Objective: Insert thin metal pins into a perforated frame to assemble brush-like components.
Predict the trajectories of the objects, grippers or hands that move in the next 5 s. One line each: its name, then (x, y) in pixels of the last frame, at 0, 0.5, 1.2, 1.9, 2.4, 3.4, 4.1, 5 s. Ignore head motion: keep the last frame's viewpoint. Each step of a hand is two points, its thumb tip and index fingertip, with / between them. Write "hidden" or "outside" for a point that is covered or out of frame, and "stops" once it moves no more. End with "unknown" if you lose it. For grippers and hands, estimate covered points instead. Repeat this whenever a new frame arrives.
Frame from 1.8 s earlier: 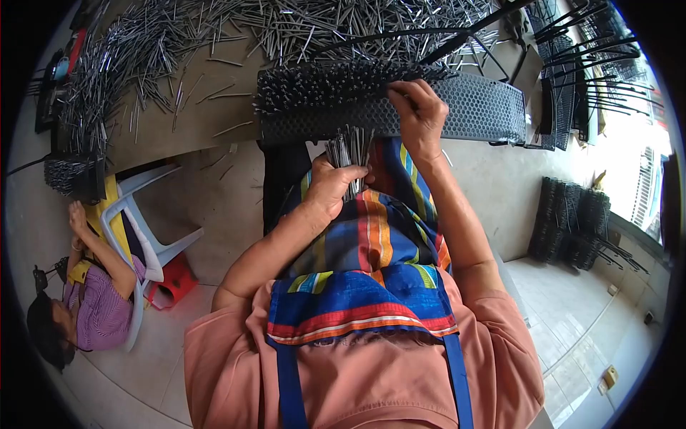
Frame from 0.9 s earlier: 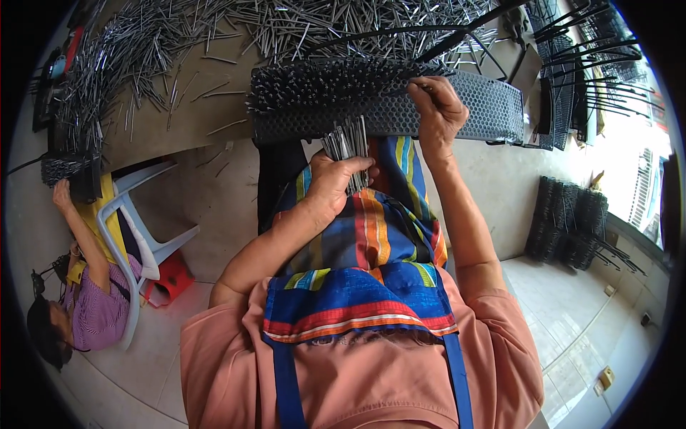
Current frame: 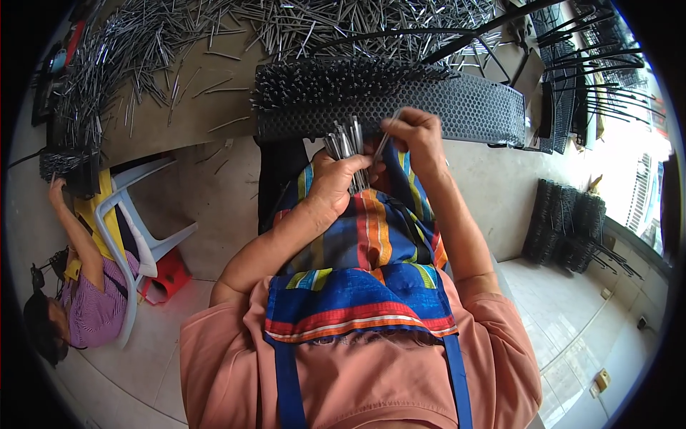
left hand: (373, 159)/(372, 146) (363, 159)/(363, 148) (364, 158)/(366, 147) (363, 157)/(366, 143) (371, 165)/(373, 154) (364, 163)/(365, 153) stops
right hand: (384, 123)/(388, 130) (388, 91)/(391, 89) (386, 94)/(389, 88) (385, 97)/(388, 90) (375, 136)/(376, 138) (402, 99)/(402, 91) (397, 101)/(400, 93) (395, 89)/(398, 80)

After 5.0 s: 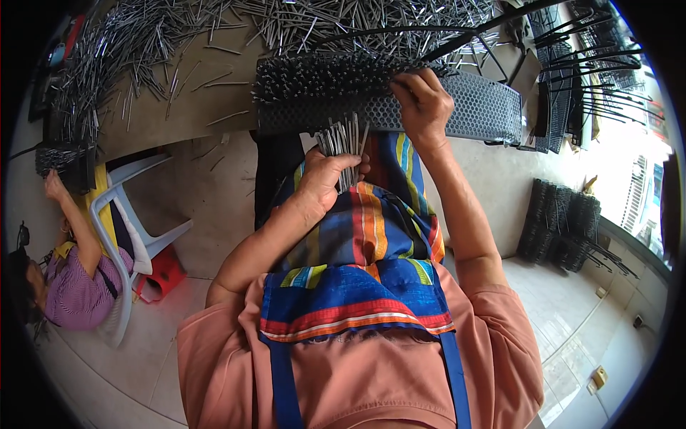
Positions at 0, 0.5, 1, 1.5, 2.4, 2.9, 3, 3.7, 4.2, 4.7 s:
bundle of thin metal pins: (343, 147) (344, 144) (335, 151) (333, 149) (329, 158) (326, 168) (323, 163) (324, 162) (275, 166) (270, 171)
thin metal pin: (363, 142) (367, 140) (402, 87) hidden hidden hidden hidden hidden hidden hidden
left hand: (358, 158)/(360, 147) (360, 154)/(362, 143) (352, 158)/(353, 148) (348, 159)/(350, 152) (344, 168)/(348, 158) (340, 180)/(344, 171) (338, 175)/(341, 167) (342, 173)/(346, 157) (296, 172)/(297, 158) (287, 174)/(287, 167)
right hand: (395, 85)/(397, 76) (385, 118)/(383, 112) (397, 92)/(397, 89) (372, 92)/(376, 85) (413, 97)/(414, 94) (393, 98)/(396, 93) (394, 95)/(396, 90) (343, 142)/(344, 141) (298, 131)/(300, 124) (293, 94)/(290, 92)

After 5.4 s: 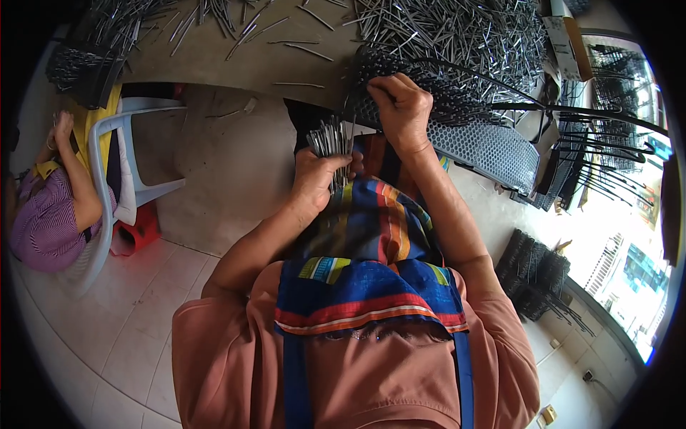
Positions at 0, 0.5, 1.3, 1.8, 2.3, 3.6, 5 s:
bundle of thin metal pins: (332, 148) (317, 130) (321, 133) (338, 145) (346, 163) (356, 141) (361, 145)
left hand: (350, 158)/(350, 146) (335, 137)/(336, 124) (341, 142)/(341, 129) (361, 153)/(361, 142) (362, 177)/(364, 172) (373, 151)/(374, 141) (378, 155)/(381, 145)
right hand: (376, 90)/(378, 83) (372, 93)/(371, 83) (367, 88)/(366, 79) (375, 126)/(377, 126) (393, 92)/(397, 87) (401, 97)/(405, 90) (408, 105)/(412, 98)

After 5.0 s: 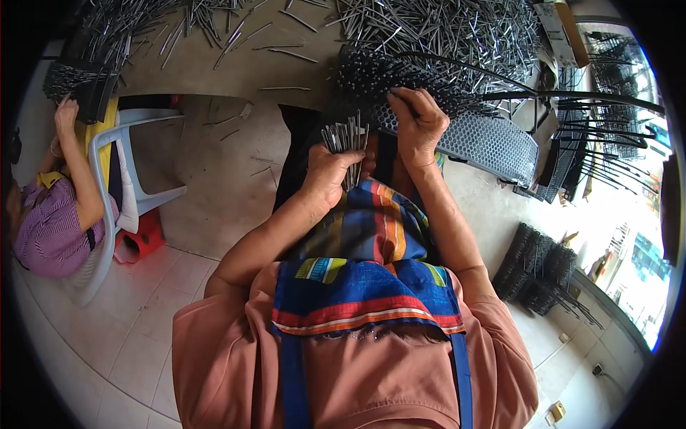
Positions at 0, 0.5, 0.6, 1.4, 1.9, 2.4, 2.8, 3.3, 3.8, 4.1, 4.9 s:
bundle of thin metal pins: (347, 144) (355, 154) (352, 155) (349, 154) (352, 141) (362, 145) (357, 161) (362, 160) (365, 147) (367, 151) (365, 160)
thin metal pin: hidden hidden hidden hidden (371, 130) (387, 140) (441, 106) hidden hidden hidden hidden
left hand: (364, 153)/(367, 143) (374, 160)/(377, 152) (370, 165)/(374, 156) (365, 164)/(367, 154) (369, 148)/(372, 138) (382, 154)/(385, 145) (372, 167)/(376, 161) (378, 170)/(380, 161) (380, 155)/(383, 147) (389, 157)/(391, 149) (378, 172)/(383, 160)
right hand: (393, 100)/(396, 93) (374, 135)/(376, 137) (391, 124)/(391, 124) (404, 109)/(406, 103) (402, 109)/(405, 101) (395, 130)/(396, 125) (433, 106)/(434, 103) (416, 111)/(419, 106) (406, 111)/(409, 108) (398, 138)/(399, 143) (427, 113)/(430, 108)

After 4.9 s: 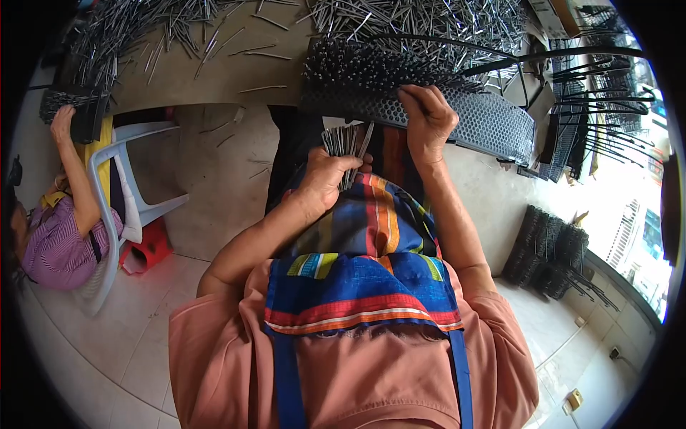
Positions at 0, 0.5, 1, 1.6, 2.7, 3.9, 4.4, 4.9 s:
bundle of thin metal pins: (345, 150) (350, 140) (350, 143) (341, 140) (333, 147) (335, 149) (336, 141) (312, 162)
thin metal pin: hidden hidden hidden hidden hidden (357, 139) (361, 131) (347, 119)
left hand: (360, 161)/(364, 148) (365, 152)/(369, 140) (364, 154)/(368, 145) (356, 149)/(358, 138) (352, 155)/(357, 145) (351, 155)/(353, 147) (355, 150)/(356, 140) (330, 169)/(334, 161)
right hand: (403, 95)/(405, 89) (403, 97)/(404, 89) (401, 91)/(400, 83) (403, 91)/(403, 84) (373, 112)/(375, 108) (402, 90)/(405, 87) (377, 130)/(382, 123) (353, 109)/(352, 112)

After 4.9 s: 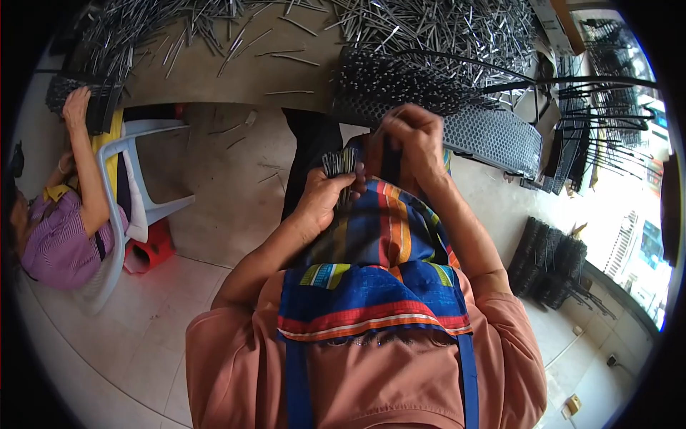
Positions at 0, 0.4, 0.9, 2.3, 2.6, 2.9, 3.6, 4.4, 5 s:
bundle of thin metal pins: (340, 168) (329, 171) (328, 160) (338, 155) (339, 153) (342, 151) stops
left hand: (357, 176)/(361, 169) (350, 179)/(353, 174) (348, 167)/(350, 159) (357, 161)/(356, 148) (357, 162)/(358, 149) (360, 155)/(363, 144) stops
right hand: (386, 120)/(385, 122) (368, 93)/(370, 87) (354, 91)/(355, 83) (374, 97)/(374, 91) (368, 93)/(370, 85) (366, 128)/(368, 124) (385, 98)/(385, 91) (380, 100)/(376, 91) (390, 107)/(389, 96)

